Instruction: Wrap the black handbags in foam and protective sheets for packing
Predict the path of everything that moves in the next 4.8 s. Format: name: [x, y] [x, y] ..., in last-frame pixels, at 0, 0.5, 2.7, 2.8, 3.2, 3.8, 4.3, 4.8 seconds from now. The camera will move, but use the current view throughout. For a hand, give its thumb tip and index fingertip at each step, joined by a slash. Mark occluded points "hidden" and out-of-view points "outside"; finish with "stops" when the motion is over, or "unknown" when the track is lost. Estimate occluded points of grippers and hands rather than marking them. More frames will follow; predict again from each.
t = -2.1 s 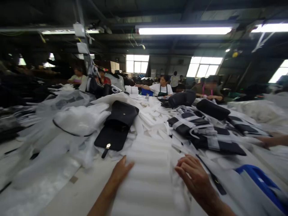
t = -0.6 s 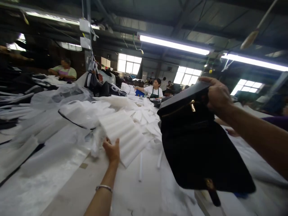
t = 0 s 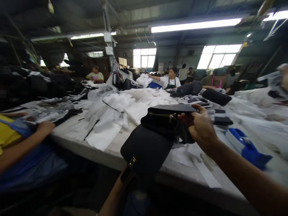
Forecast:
black handbag with wrapped straps: [158, 135] [157, 148] hidden hidden hidden [152, 126] [157, 131] [154, 133]
right hand: [187, 113]/[192, 104] [179, 144]/[179, 133] [165, 117]/[166, 121] [166, 117]/[166, 120] [169, 117]/[169, 119] [163, 127]/[160, 126] [165, 137]/[161, 137] [171, 130]/[170, 132]

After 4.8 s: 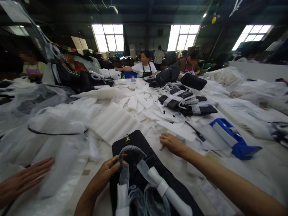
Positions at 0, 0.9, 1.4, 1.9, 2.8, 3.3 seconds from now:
black handbag with wrapped straps: [144, 189] [145, 205] [147, 205] [150, 203] [156, 209] [157, 208]
left hand: [121, 161]/[126, 156] [122, 161]/[127, 158] [125, 162]/[125, 154] [126, 161]/[127, 153] [126, 159]/[127, 150] [126, 158]/[127, 151]
right hand: [163, 142]/[162, 145] [122, 161]/[124, 163] [121, 155]/[119, 156] [124, 163]/[122, 165] [136, 148]/[135, 148] [135, 147]/[134, 144]

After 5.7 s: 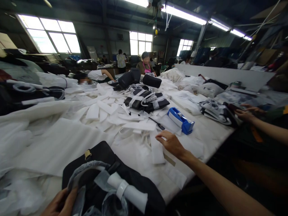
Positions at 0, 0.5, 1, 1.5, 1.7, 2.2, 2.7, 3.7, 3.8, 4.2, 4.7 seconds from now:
black handbag with wrapped straps: hidden hidden [109, 206] [111, 209] [111, 210] [113, 211] [113, 213] [115, 215] [115, 215] [116, 213] outside
flat brown strip tool: [169, 160] [169, 160] [166, 157] [167, 135] [155, 135] [140, 149] [140, 149] [137, 147] [136, 147] [137, 159] [94, 184]
long white foam strip: [137, 126] [137, 126] [137, 126] [156, 124] [163, 130] stops
right hand: [156, 140]/[155, 140] [164, 142]/[161, 135] [170, 164]/[171, 161] [173, 147]/[176, 151] [160, 144]/[162, 149] [165, 137]/[166, 140] [165, 143]/[165, 140] [146, 149]/[146, 151] [145, 149]/[145, 149] [137, 144]/[142, 144] [106, 169]/[108, 172]

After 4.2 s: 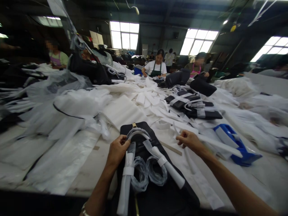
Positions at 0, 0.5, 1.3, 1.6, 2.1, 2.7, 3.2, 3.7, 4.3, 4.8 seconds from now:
black handbag with wrapped straps: [153, 171] [151, 171] [147, 177] [147, 178] [146, 178] [145, 177] [144, 177] [144, 176] [146, 177] [144, 180]
flat brown strip tool: [171, 148] [143, 143] [123, 134] [123, 138] [127, 140] [133, 144] hidden hidden [168, 154] [168, 154]
right hand: [175, 137]/[181, 139] [154, 139]/[154, 141] [129, 141]/[128, 142] [128, 137]/[135, 142] [127, 138]/[132, 143] [131, 140]/[131, 140] [127, 142]/[131, 141] [126, 142]/[131, 144] [129, 142]/[131, 146] [128, 146]/[130, 147]

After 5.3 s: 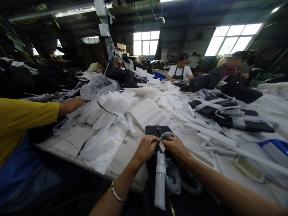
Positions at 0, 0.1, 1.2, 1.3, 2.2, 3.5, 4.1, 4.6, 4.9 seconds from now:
black handbag with wrapped straps: [178, 178] [178, 177] [178, 180] [179, 181] [180, 182] [181, 162] [180, 160] [192, 178] [191, 179]
small white wrapping strip: [162, 146] [160, 145] [169, 151] [161, 145] [163, 146] hidden hidden hidden hidden
left hand: [156, 144]/[162, 142] [158, 142]/[160, 142] [161, 143]/[160, 144] [161, 142]/[161, 144] [161, 144]/[160, 142] [162, 142]/[160, 138] [164, 143]/[160, 137] [167, 142]/[165, 141] [167, 144]/[166, 142]
right hand: [161, 143]/[162, 145] [161, 144]/[161, 145] [160, 141]/[162, 149] [161, 147]/[164, 150] unknown

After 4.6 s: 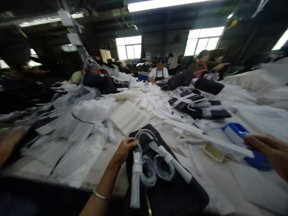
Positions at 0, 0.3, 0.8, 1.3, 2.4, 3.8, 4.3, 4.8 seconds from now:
black handbag with wrapped straps: [160, 173] [158, 175] [155, 177] [155, 177] [158, 177] [157, 172] [157, 173] [155, 169]
left hand: [138, 143]/[138, 143] [138, 145]/[138, 143] [137, 145]/[138, 143] [135, 144]/[137, 144] [135, 145]/[136, 147] [140, 132]/[139, 131] [148, 135]/[151, 133] [148, 137]/[150, 137]

